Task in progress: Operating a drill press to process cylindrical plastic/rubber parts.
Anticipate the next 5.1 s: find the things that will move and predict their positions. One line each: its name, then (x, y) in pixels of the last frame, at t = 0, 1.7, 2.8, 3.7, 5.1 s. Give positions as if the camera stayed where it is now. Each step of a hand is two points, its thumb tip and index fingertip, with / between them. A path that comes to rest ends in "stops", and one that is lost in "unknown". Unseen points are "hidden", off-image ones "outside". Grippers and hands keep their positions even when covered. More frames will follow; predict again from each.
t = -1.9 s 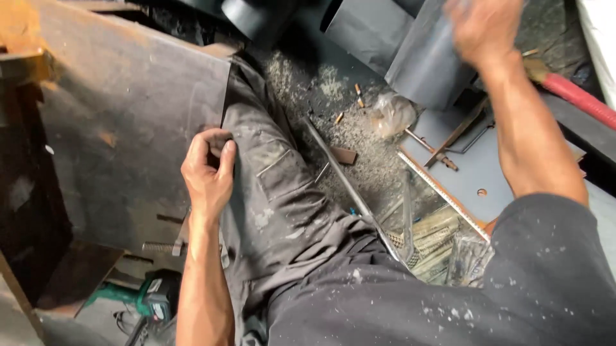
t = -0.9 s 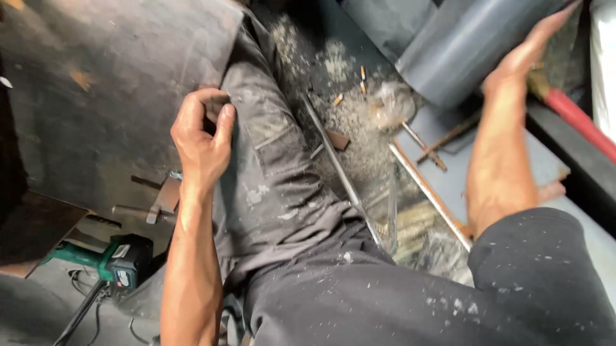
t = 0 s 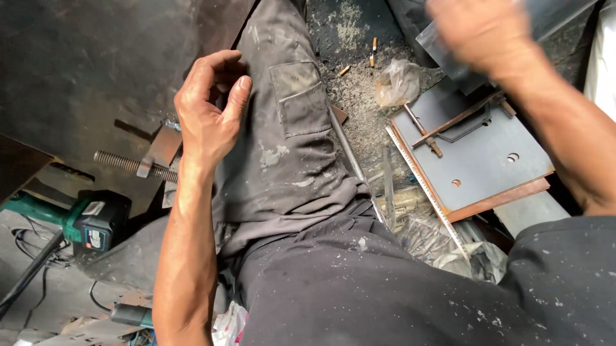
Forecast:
dark rubber cylinder with bore: hidden outside (432, 58) (438, 38) (443, 45)
left hand: (248, 77)/(236, 55) (208, 139)/(202, 134) (201, 115)/(197, 109) (204, 124)/(201, 118) (208, 132)/(204, 127)

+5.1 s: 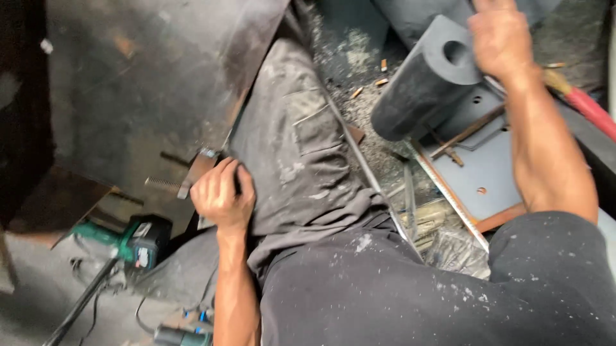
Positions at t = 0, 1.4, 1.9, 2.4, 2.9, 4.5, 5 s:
dark rubber cylinder with bore: (424, 79) (422, 82) (454, 115) (490, 40) (481, 9) (105, 199) (107, 183)
left hand: (239, 166)/(236, 162) (238, 168)/(233, 165) (244, 170)/(238, 165) (246, 169)/(240, 162) (244, 173)/(237, 168) (102, 262)/(138, 251) (145, 226)/(159, 211)
right hand: (456, 33)/(454, 11) (413, 103)/(447, 85) (462, 156)/(508, 149) (465, 82)/(505, 65) (460, 60)/(522, 28) (233, 58)/outside (105, 101)/(109, 59)

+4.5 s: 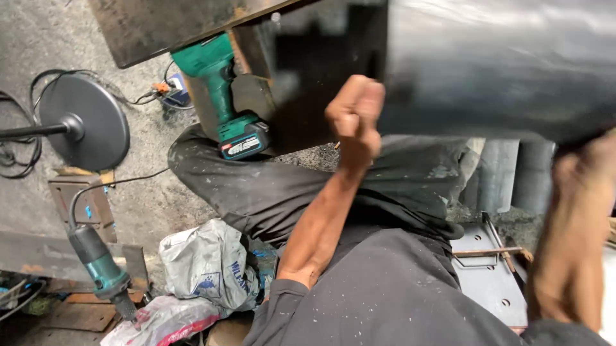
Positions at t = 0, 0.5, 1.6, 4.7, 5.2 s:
dark rubber cylinder with bore: (501, 69) (378, 53) (356, 28) (311, 23) (311, 23)
threaded hex clamp bolt: (388, 107) (388, 107) (388, 107) (378, 128) (369, 122)
left hand: (380, 89)/(373, 113) (274, 105)/(286, 109) (288, 87)/(298, 87) (365, 147)/(367, 143) (377, 149)/(371, 139)
right hand: outside/(615, 67) (487, 34)/(457, 21) (403, 54)/(418, 32) unknown

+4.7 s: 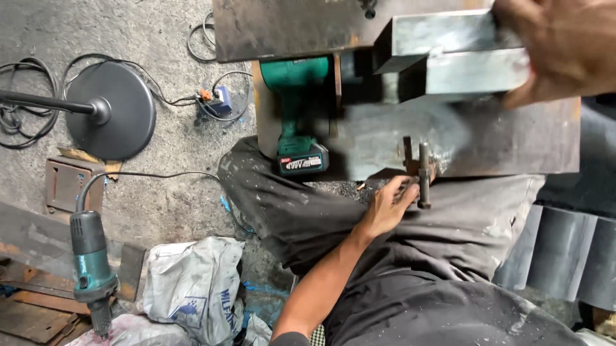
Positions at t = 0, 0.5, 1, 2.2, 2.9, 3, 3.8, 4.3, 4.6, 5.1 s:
welded square-tube spacer: hidden (407, 102) (412, 108) (418, 108) stops
threaded hex clamp bolt: (424, 176) (417, 169) (420, 163) (426, 166) (426, 166) (426, 166) (421, 167) stops
left hand: (414, 191)/(411, 188) (426, 196)/(415, 185) (427, 193)/(414, 187) (384, 119)/(365, 102) (384, 118)/(365, 106) (385, 118)/(366, 105) (380, 118)/(362, 106) (379, 116)/(357, 104) stops

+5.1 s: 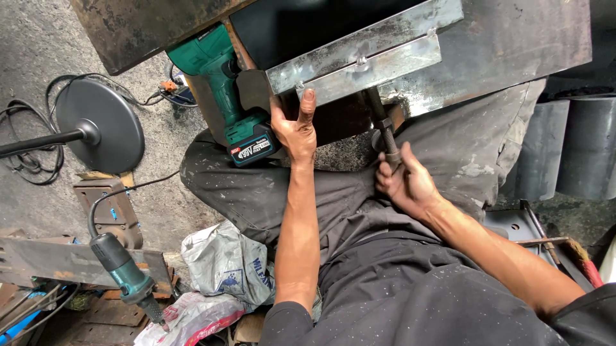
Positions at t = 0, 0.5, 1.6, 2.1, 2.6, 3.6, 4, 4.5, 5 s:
left hand: (310, 92)/(286, 75) (308, 93)/(287, 77) (310, 93)/(286, 76) (310, 95)/(289, 81) (305, 93)/(283, 76) (409, 167)/(412, 163) (424, 169)/(402, 163) (425, 174)/(399, 168) (402, 165)/(394, 169)
right hand: (407, 144)/(382, 156) (409, 144)/(382, 157) (408, 138)/(383, 156) (401, 135)/(388, 161) (391, 135)/(391, 162) (457, 156)/(441, 149) (479, 121)/(479, 117) (540, 60)/(525, 71) outside

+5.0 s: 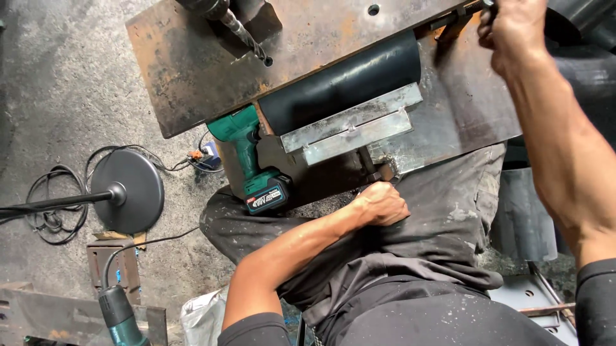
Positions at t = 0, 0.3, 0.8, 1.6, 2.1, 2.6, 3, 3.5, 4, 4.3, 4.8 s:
threaded hex clamp bolt: (370, 168) (370, 173) (373, 175) (373, 171) (371, 171) (370, 173) (372, 170) (372, 168) (372, 197) stops
silver combination wrench: (489, 3) (396, 31) (379, 9) stops
steel end plate with square tube: hidden hidden outside (473, 63) (433, 49) (422, 52) (427, 49) (408, 53) stops
long threaded hex clamp bolt: (452, 16) (452, 16) (452, 16) (452, 16) (452, 16) (452, 16) (452, 16) (452, 16) (456, 14) (464, 5) (468, 15)
left hand: (392, 211)/(385, 214) (402, 215)/(391, 213) (411, 212)/(387, 211) (406, 207)/(390, 209) (406, 203)/(392, 206) (406, 199)/(395, 202) (408, 197)/(396, 198) (409, 197)/(398, 199) (397, 160)/(393, 158) (344, 63)/(334, 45) (350, 57)/(330, 43)
right hand: outside/(489, 7) (414, 58)/(410, 73) outside (477, 71)/(487, 42) (416, 64)/(432, 39) (419, 55)/(428, 43) (424, 57)/(425, 55) (447, 30)/(451, 35) outside/(469, 10) outside/(471, 6) (473, 2)/(471, 19)

